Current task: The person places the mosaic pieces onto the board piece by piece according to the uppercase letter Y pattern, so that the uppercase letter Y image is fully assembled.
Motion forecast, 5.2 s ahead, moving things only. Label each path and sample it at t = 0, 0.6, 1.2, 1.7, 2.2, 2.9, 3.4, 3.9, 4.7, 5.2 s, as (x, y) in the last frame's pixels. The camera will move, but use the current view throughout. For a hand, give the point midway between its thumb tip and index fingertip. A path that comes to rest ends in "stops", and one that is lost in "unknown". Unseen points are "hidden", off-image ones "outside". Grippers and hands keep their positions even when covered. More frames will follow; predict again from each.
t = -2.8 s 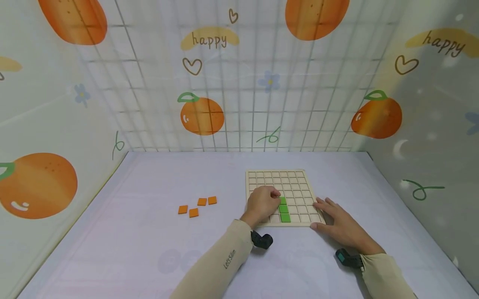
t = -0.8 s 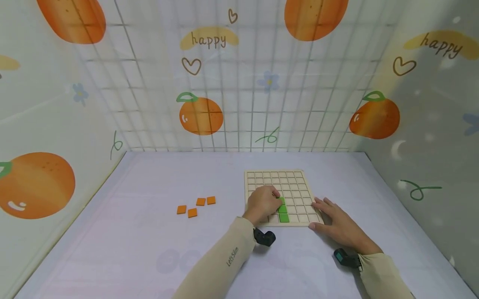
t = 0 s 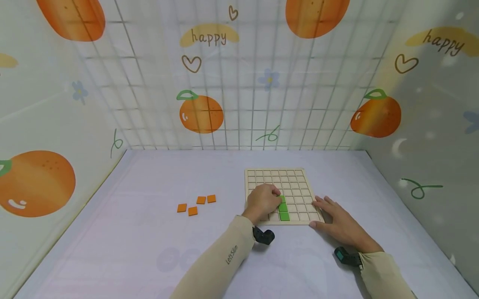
left hand: (279, 197) (280, 198) (271, 190) (245, 193) (215, 195) (197, 195) (178, 192) (172, 199) (174, 202) (176, 203)

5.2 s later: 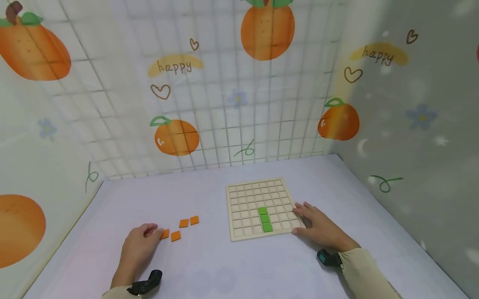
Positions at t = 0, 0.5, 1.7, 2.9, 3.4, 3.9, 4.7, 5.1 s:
orange square mosaic tile: (165, 234) (164, 233) (157, 226) (220, 207) (233, 208) (245, 205) (250, 205) (250, 202)
left hand: (158, 228) (161, 229) (157, 225) (219, 205) (232, 206) (244, 203) (248, 202) (249, 199)

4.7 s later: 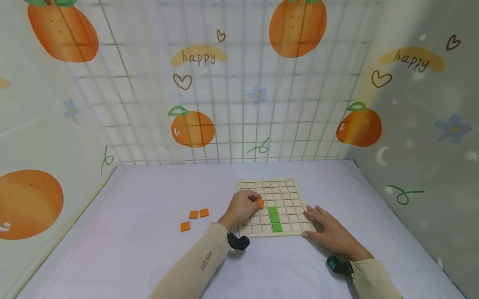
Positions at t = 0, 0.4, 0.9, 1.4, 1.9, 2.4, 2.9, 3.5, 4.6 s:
left hand: (259, 201) (260, 198) (262, 199) (262, 200) (260, 200) (260, 201) (260, 200) (257, 198) (209, 200)

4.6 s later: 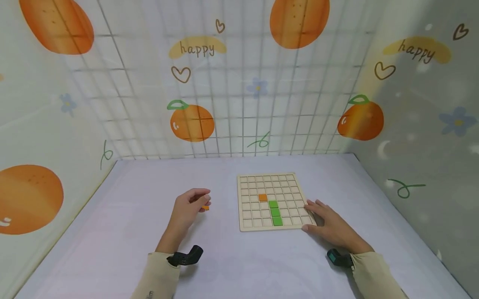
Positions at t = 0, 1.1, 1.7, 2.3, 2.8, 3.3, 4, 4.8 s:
orange square mosaic tile: (186, 221) (186, 221) (186, 221) (185, 219) (185, 217) (183, 207) (190, 208) (204, 213)
left hand: (209, 195) (181, 206) (185, 214) (185, 218) (186, 217) (183, 206) (189, 207) (203, 214)

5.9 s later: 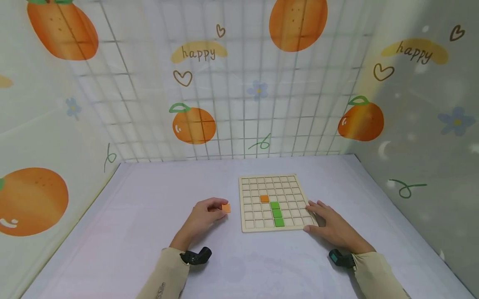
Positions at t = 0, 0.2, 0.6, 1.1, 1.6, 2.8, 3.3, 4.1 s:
orange square mosaic tile: (226, 208) (230, 206) (239, 200) (249, 194) (251, 192) stops
left hand: (224, 208) (229, 205) (238, 198) (247, 193) (249, 190) stops

